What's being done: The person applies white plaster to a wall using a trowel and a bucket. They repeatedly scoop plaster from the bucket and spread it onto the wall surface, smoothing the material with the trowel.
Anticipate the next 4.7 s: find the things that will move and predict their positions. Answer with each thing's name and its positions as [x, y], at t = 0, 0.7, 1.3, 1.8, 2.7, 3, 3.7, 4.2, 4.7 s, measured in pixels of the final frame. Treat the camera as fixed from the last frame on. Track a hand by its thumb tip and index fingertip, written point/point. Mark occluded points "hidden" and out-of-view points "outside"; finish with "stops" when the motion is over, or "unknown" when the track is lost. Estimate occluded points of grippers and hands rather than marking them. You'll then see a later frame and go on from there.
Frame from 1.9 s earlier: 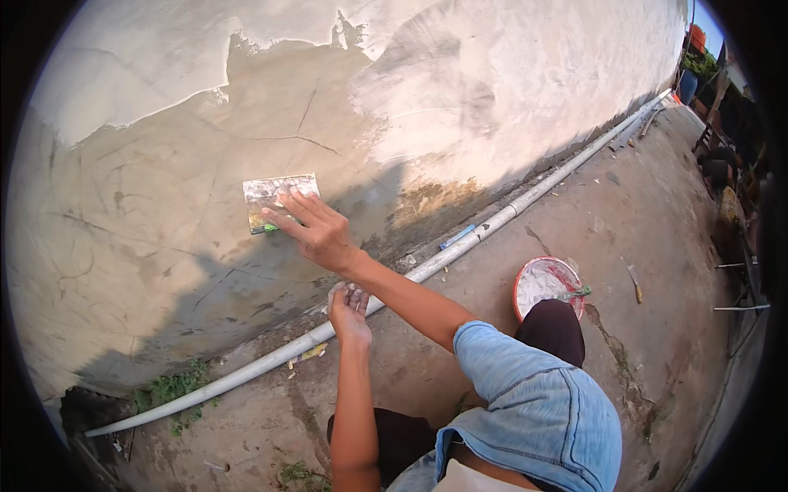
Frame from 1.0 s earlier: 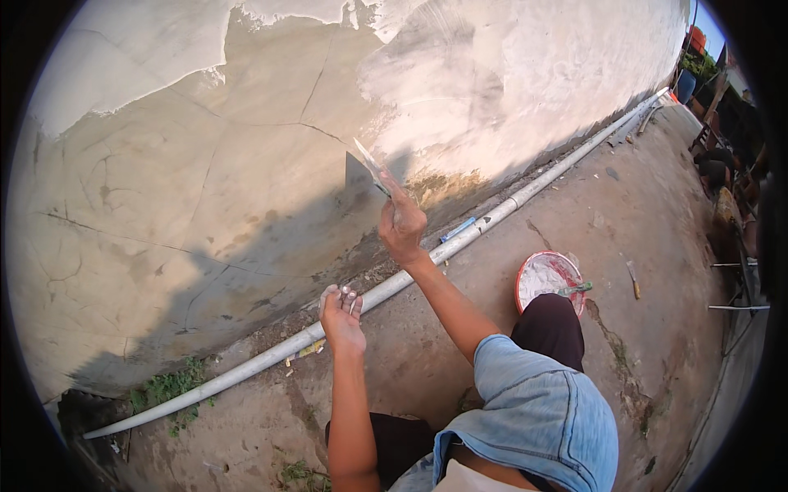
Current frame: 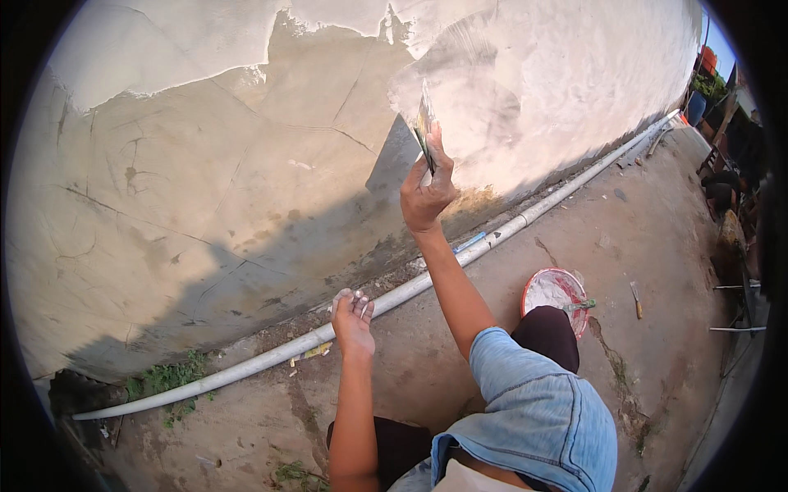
wide rectangular metal trowel: [426, 127] [312, 205] [303, 207] [320, 233] [424, 295] [424, 290] [393, 300] [398, 300] [432, 319]
green-handled putty knife: [579, 306] [579, 306] [579, 306] [579, 306] [579, 306] [579, 306] [563, 309] [574, 317] [550, 313]
left hand: [349, 294]/[347, 291] [339, 301]/[335, 297] [335, 300]/[331, 296] [328, 302]/[324, 297] [451, 314]/[435, 306] [412, 305]/[415, 315] [380, 291]/[380, 289] [383, 291]/[384, 290] [421, 306]/[410, 309]
right hand: [408, 161]/[413, 138] [313, 234]/[303, 219] [314, 231]/[296, 217] [336, 255]/[314, 251] [447, 295]/[438, 295] [509, 301]/[503, 297] [575, 311]/[572, 306] [575, 324]/[576, 321] [556, 325]/[561, 318]

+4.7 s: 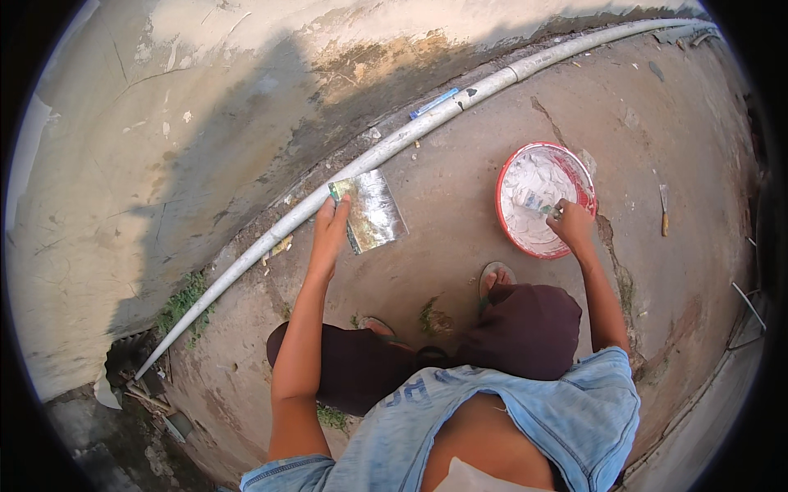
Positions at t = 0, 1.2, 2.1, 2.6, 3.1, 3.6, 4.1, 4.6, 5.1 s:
wide rectangular metal trowel: [369, 210] [373, 229] [370, 230] [349, 216] [273, 213] [274, 207] [251, 223] [230, 233] [211, 243]
green-handled putty knife: [542, 205] [553, 203] [539, 189] [567, 145] [253, 120] [95, 87] [105, 99] [150, 106] [158, 160]
left hand: [346, 198]/[347, 198] [368, 215]/[361, 213] [368, 215]/[357, 211] [332, 207]/[318, 200] [247, 226]/[261, 212] [253, 220]/[270, 204] [232, 237]/[248, 219] [212, 251]/[226, 231] [195, 261]/[205, 240]
right hand: [553, 219]/[561, 211] [558, 214]/[561, 211] [542, 203]/[549, 199] [565, 176]/[564, 159] [343, 114]/[337, 99] [182, 33]/[188, 12] [202, 63]/[185, 41] [222, 93]/[222, 70] [254, 135]/[250, 109]

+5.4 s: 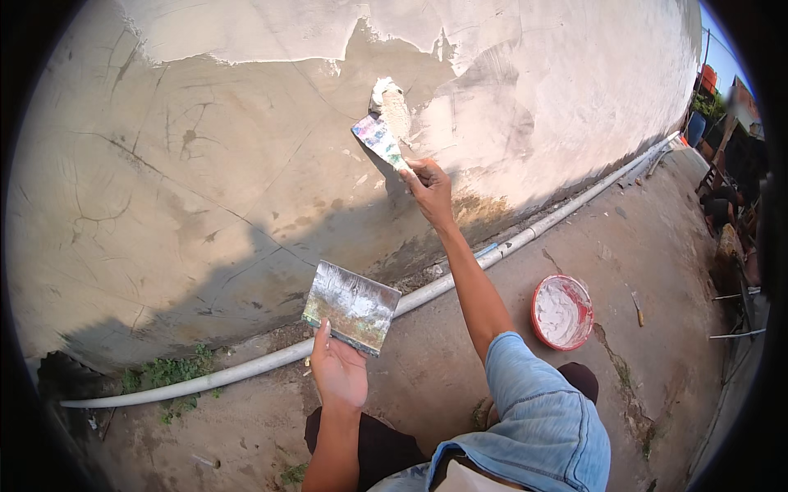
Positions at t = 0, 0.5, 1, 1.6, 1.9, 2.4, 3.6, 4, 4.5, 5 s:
wide rectangular metal trowel: [351, 306] [348, 308] [387, 305] [409, 207] [473, 140] [392, 108] [326, 184] [433, 127] [481, 90] [439, 86]
green-handled putty knife: [387, 150] [439, 251] [564, 335] [570, 345] stops
left hand: [321, 320]/[329, 302] [319, 319]/[329, 304] [374, 312]/[373, 301] [394, 250]/[391, 250] [347, 248]/[343, 243] [304, 255]/[303, 251] [288, 261]/[286, 256] [290, 260]/[289, 256] [294, 260]/[293, 256] [304, 257]/[302, 254]
right hand: [399, 172]/[400, 166] [454, 263]/[459, 256] [564, 336]/[571, 323] [426, 219]/[418, 227] [475, 154]/[478, 144] [388, 144]/[390, 102] [338, 205]/[338, 168] [429, 154]/[437, 128] [463, 108]/[466, 90] [445, 116]/[449, 87]

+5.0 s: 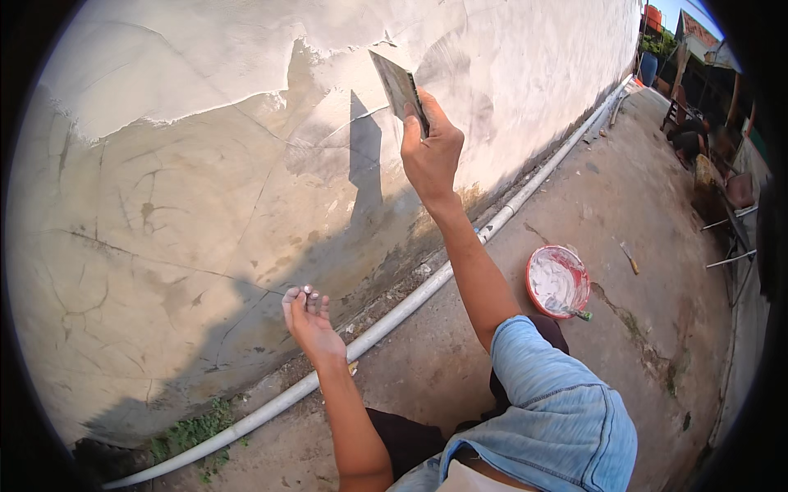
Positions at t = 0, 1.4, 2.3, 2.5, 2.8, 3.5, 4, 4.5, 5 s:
wide rectangular metal trowel: [400, 91] [243, 132] [229, 242] [268, 153] [233, 145] [182, 269] [221, 113] [164, 105] [192, 291]
left hand: [298, 294]/[295, 291] [282, 306]/[279, 303] [250, 335]/[248, 332] [247, 336]/[244, 333] [250, 332]/[247, 330] [247, 336]/[246, 334] [248, 337]/[246, 334] [246, 344]/[243, 342] [247, 347]/[242, 346]
right hand: [412, 122]/[410, 90] [253, 176]/[233, 134] [258, 251]/[220, 234] [298, 190]/[277, 153] [254, 185]/[231, 142] [203, 284]/[167, 271] [229, 156]/[206, 112] [192, 153]/[147, 126] [218, 279]/[181, 279]

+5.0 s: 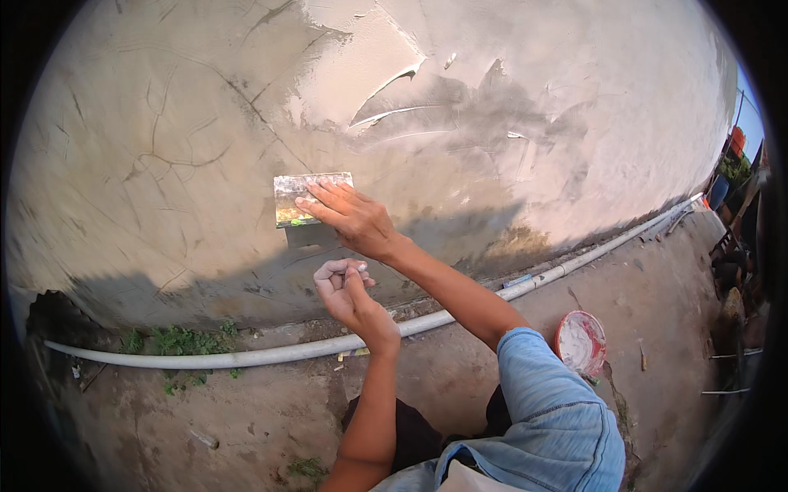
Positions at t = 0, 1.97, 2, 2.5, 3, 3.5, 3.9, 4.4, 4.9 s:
wide rectangular metal trowel: [313, 199] [388, 9] [369, 25] outside [256, 84] [322, 114] [392, 47] [352, 237] [411, 110]
left hand: [351, 267]/[348, 264] [364, 264]/[362, 262] [362, 264]/[360, 263] [357, 260]/[354, 258] [365, 259]/[362, 255] [357, 259]/[353, 256] stops
right hand: [341, 202]/[312, 183] [397, 39]/outside [378, 62]/[357, 20] [399, 11]/outside [291, 79]/[252, 61] [350, 133]/[315, 111] [412, 82]/[386, 50] [366, 245]/[345, 231] [417, 143]/[400, 109]

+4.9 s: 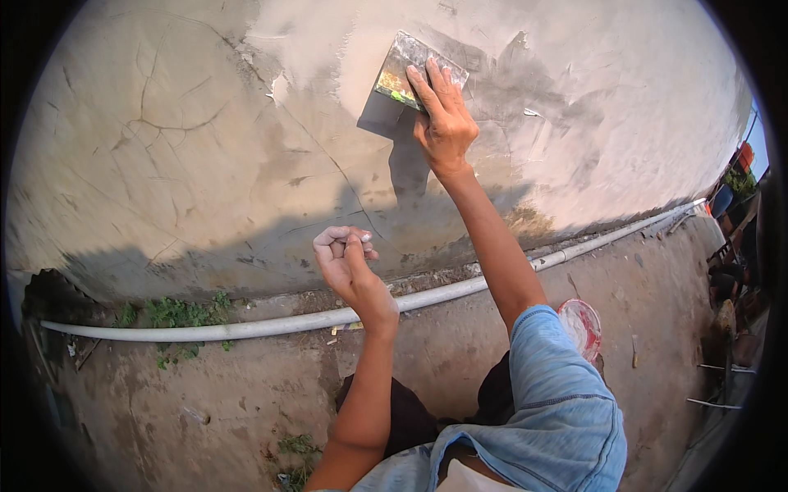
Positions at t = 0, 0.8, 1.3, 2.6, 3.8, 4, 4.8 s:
wide rectangular metal trowel: [420, 75] [430, 100] [428, 112] [422, 157] [444, 212] [439, 212] [429, 223]
left hand: [352, 236]/[349, 233] [354, 236]/[351, 232] [363, 232]/[361, 230] [391, 227]/[388, 222] [390, 217]/[368, 215] [432, 226]/[408, 211] [419, 243]/[410, 242]
right hand: [424, 111]/[408, 74] [414, 139]/[427, 110] [417, 140]/[418, 115] [425, 182]/[422, 177] [464, 196]/[462, 178] [464, 198]/[458, 182] [452, 206]/[442, 182]

